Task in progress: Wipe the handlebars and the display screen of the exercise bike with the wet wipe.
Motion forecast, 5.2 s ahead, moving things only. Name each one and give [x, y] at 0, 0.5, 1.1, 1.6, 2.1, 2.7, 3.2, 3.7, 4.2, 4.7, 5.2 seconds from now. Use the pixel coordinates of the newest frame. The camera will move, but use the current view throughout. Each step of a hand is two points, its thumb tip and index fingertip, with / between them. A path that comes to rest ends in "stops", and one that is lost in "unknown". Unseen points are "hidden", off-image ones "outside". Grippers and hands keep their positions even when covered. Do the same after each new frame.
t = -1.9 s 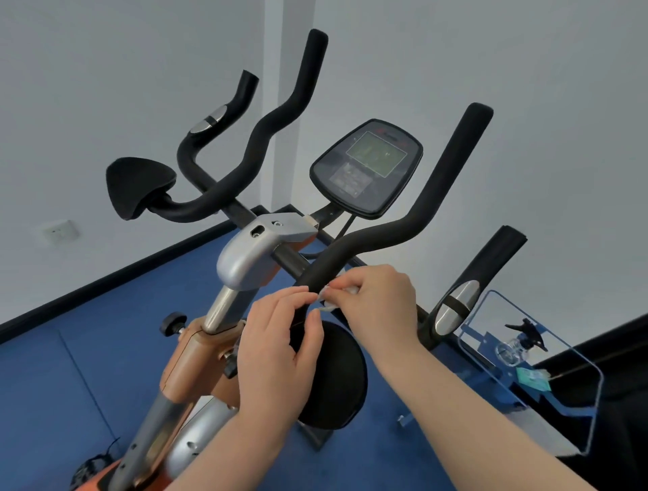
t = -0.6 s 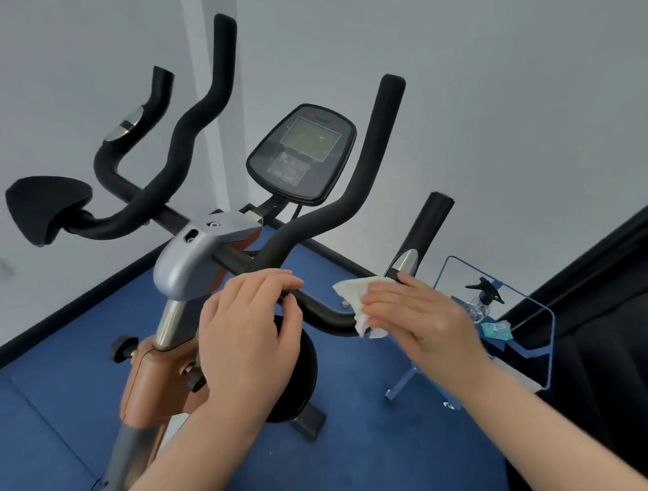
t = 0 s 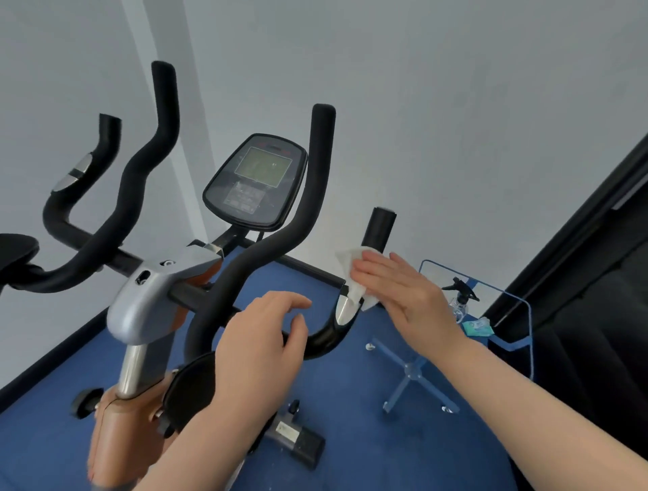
white wet wipe: [355, 269] [357, 256] [384, 204] [384, 233] [334, 273] [314, 329] [227, 314] [262, 328] [271, 323] [201, 264] [116, 295]
left hand: [300, 315]/[310, 302] [309, 323]/[317, 314] [307, 318]/[315, 313] [307, 318]/[315, 315] [303, 318]/[312, 315] [215, 358]/[232, 340] [206, 352]/[207, 336] [204, 352]/[205, 338] [202, 352]/[198, 342] [180, 367]/[172, 347] [57, 306]/[85, 293]
right hand: [374, 283]/[353, 270] [376, 263]/[359, 255] [390, 208]/[390, 191] [381, 234]/[368, 250] [344, 283]/[337, 272] [329, 340]/[318, 327] [227, 309]/[242, 320] [258, 321]/[279, 333] [256, 333]/[274, 333] [196, 266]/[194, 255] [156, 322]/[117, 308]

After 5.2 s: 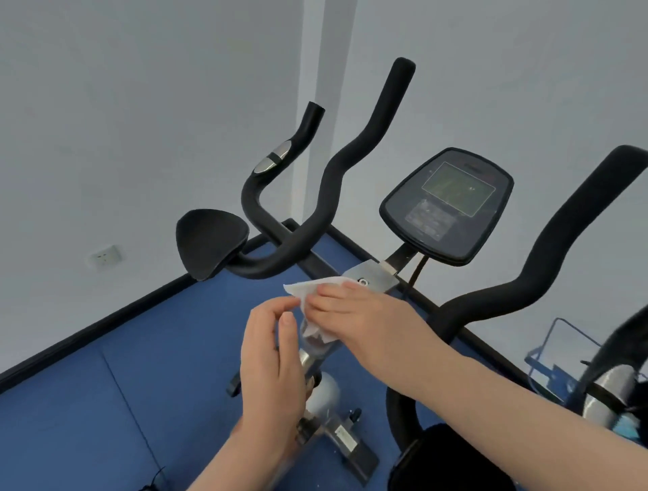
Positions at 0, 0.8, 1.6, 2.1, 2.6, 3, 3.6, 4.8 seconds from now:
white wet wipe: [313, 304] [378, 249] [379, 262] [384, 258] [375, 269] [386, 273] [433, 227] [427, 220]
left hand: [284, 314]/[300, 301] [363, 254]/[377, 238] [354, 268]/[368, 255] [355, 265]/[365, 244] [354, 266]/[365, 248] [376, 254]/[393, 238] [392, 247]/[401, 243] [391, 247]/[401, 245]
right hand: [346, 345]/[314, 319] [382, 272]/[377, 258] [386, 278]/[383, 278] [382, 281]/[381, 279] [379, 286]/[380, 293] [391, 286]/[392, 293] [433, 239]/[438, 237] [429, 226]/[431, 226]

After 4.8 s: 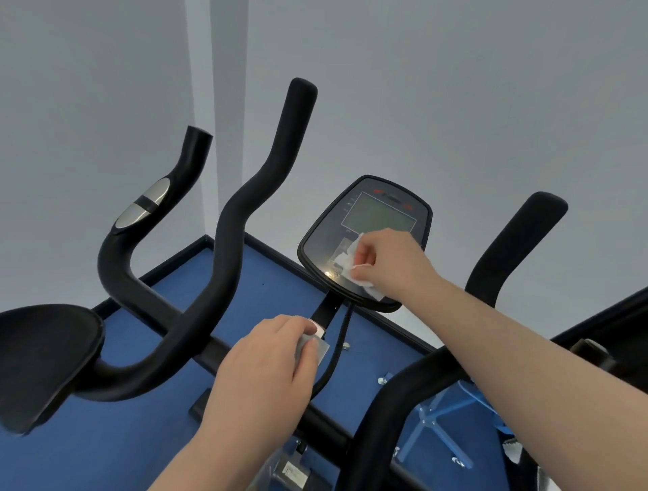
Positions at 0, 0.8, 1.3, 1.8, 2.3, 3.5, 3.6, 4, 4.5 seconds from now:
white wet wipe: [353, 264] [319, 261] [383, 197] [378, 276] [370, 286] [384, 256] [384, 228] [319, 233] [331, 293]
right hand: [356, 272]/[358, 272] [316, 268]/[318, 267] [388, 196]/[389, 196] [378, 279]/[381, 277] [368, 299]/[373, 294] [386, 268]/[386, 266] [383, 234]/[387, 230] [317, 238]/[321, 234] [337, 302]/[333, 300]

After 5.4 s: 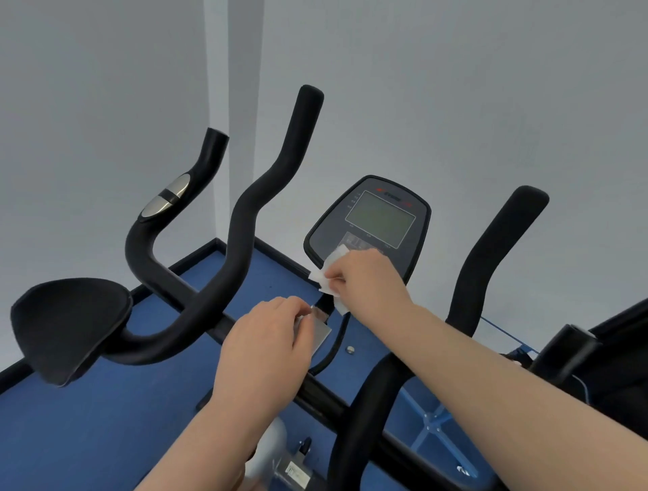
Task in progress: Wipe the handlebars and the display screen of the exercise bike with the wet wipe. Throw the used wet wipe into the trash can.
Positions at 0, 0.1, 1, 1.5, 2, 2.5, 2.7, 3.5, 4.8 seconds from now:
white wet wipe: [328, 273] [327, 274] [345, 320] [345, 325] [344, 325] [362, 307] [349, 313] outside outside
left hand: [308, 305]/[316, 305] [308, 306]/[316, 305] [311, 307]/[316, 306] [311, 307]/[316, 305] [311, 307]/[315, 307] [308, 307]/[314, 307] [304, 312]/[314, 313] [621, 433]/[620, 411] outside
right hand: [345, 283]/[344, 293] [348, 282]/[351, 290] [361, 297]/[355, 306] [350, 295]/[337, 299] [351, 297]/[334, 300] [371, 277]/[356, 278] [358, 281]/[343, 283] outside outside

